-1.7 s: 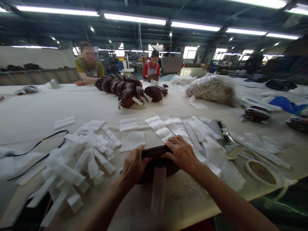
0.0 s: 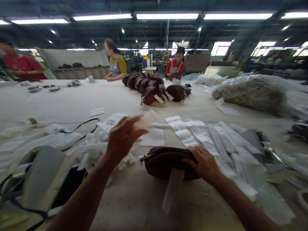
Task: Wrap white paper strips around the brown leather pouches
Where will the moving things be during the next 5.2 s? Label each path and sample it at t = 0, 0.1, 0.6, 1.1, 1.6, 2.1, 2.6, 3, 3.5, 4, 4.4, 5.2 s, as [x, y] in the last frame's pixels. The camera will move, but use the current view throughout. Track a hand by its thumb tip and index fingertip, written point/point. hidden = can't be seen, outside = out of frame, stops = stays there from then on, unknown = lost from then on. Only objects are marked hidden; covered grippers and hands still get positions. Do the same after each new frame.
oval brown leather pouch: [172, 164] [174, 164] [182, 166] [182, 163] [180, 163] [182, 163] [181, 163] [181, 163] [178, 164] [177, 166] [177, 164] [179, 161]
short white paper strip: [143, 122] [176, 141] [188, 151] [185, 151] [182, 152] [185, 151] [185, 151] [182, 151] [181, 151] [179, 151] stops
left hand: [141, 127]/[140, 118] [168, 144]/[172, 135] [185, 150]/[188, 153] [182, 162]/[183, 147] [181, 160]/[182, 149] [180, 158]/[182, 148] [180, 159]/[182, 148] [180, 159]/[183, 148] [180, 156]/[181, 148] [180, 158]/[179, 149] [176, 159]/[176, 149] [177, 158]/[177, 150]
right hand: [183, 159]/[185, 152] [183, 159]/[186, 151] [197, 153]/[194, 150] [200, 153]/[201, 155] [200, 154]/[199, 158] [212, 153]/[208, 149] [202, 155]/[201, 153] [202, 155]/[203, 158] [189, 157]/[184, 146] [183, 159]/[181, 148] outside/[306, 181] [200, 137]/[206, 136]

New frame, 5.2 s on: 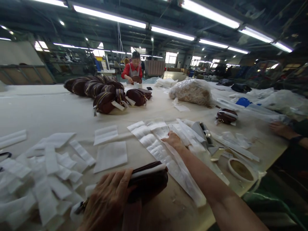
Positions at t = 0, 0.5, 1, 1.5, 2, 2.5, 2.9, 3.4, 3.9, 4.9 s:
oval brown leather pouch: [134, 186] [132, 188] [127, 197] [130, 191] [133, 190] [119, 221] [123, 200] [123, 203] [124, 202] [119, 205]
short white paper strip: [135, 175] [134, 175] [131, 180] [135, 178] [137, 179] hidden hidden hidden hidden hidden
long white paper strip: [185, 149] [181, 140] [141, 196] [141, 185] [138, 186] [125, 185] [134, 177] [128, 175] [125, 171] [124, 174]
left hand: [132, 183]/[132, 170] [131, 184]/[132, 170] [129, 184]/[128, 162] [131, 186]/[135, 171] [126, 188]/[136, 175] [116, 186]/[123, 166] [126, 181]/[129, 174] [125, 179]/[126, 177] [127, 177]/[123, 175] [121, 220]/[134, 204]
right hand: [162, 140]/[168, 137] [164, 131]/[164, 133] [133, 166]/[131, 170] [137, 162]/[130, 164] [137, 170]/[137, 169] [132, 225]/[131, 220] outside [134, 169]/[124, 168] [128, 170]/[119, 172] [128, 173]/[121, 175]

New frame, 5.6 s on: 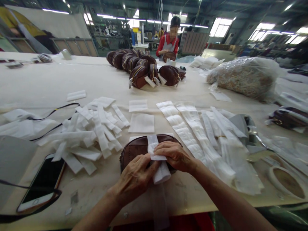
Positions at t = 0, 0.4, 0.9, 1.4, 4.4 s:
oval brown leather pouch: [151, 157] [152, 157] [153, 156] [153, 156] [153, 163]
long white paper strip: [154, 148] [154, 148] [155, 148] [156, 148] [156, 157]
left hand: [153, 168]/[162, 160] [153, 169]/[155, 160] [151, 167]/[158, 164] [151, 173]/[159, 171] [151, 175]/[160, 171]
right hand: [160, 154]/[153, 158] [162, 161]/[154, 163] [168, 165]/[156, 165] [162, 181]/[157, 165] outside/[260, 218]

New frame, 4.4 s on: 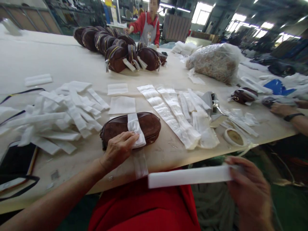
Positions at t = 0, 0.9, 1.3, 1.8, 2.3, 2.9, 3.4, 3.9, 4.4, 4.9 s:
narrow white paper strip: [190, 176] [131, 149] [133, 143] stops
left hand: [131, 141]/[139, 138] [133, 145]/[139, 136] [132, 145]/[139, 137] [132, 145]/[138, 139] [133, 144]/[138, 139] [134, 144]/[139, 138] [135, 150]/[139, 140] [136, 144]/[140, 140] [137, 144]/[140, 139] [133, 146]/[140, 141]
right hand: [211, 163]/[210, 156] [157, 141]/[158, 134] [151, 141]/[144, 137] [152, 142]/[144, 139] [151, 139]/[145, 139] [152, 139]/[144, 137] [141, 142]/[138, 139] [147, 165]/[142, 157] [148, 164]/[142, 170] [142, 146]/[137, 150]

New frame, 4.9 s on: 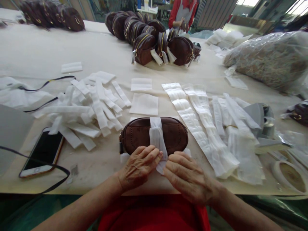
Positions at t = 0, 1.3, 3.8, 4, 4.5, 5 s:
long white paper strip: [157, 137] [155, 129] [160, 131] [157, 133] [155, 131] [154, 132]
left hand: [154, 161]/[162, 156] [150, 160]/[154, 164] [154, 158]/[167, 152] [152, 157]/[166, 151] [153, 158]/[162, 151] [151, 158]/[161, 151]
right hand: [172, 179]/[162, 176] [156, 137]/[153, 141] [278, 155]/[282, 164] [272, 161]/[279, 169] [167, 145]/[167, 149] [159, 134]/[160, 135]

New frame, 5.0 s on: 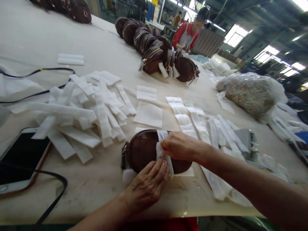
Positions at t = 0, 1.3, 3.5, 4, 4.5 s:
round brown leather pouch: [153, 60] [153, 60] [153, 56] [156, 61] [175, 90]
left hand: [160, 179]/[169, 170] [161, 183]/[167, 178] unknown
right hand: [167, 151]/[167, 152] [172, 181]/[159, 173] [144, 56]/[147, 50] [159, 63]/[161, 59] [185, 86]/[184, 82]

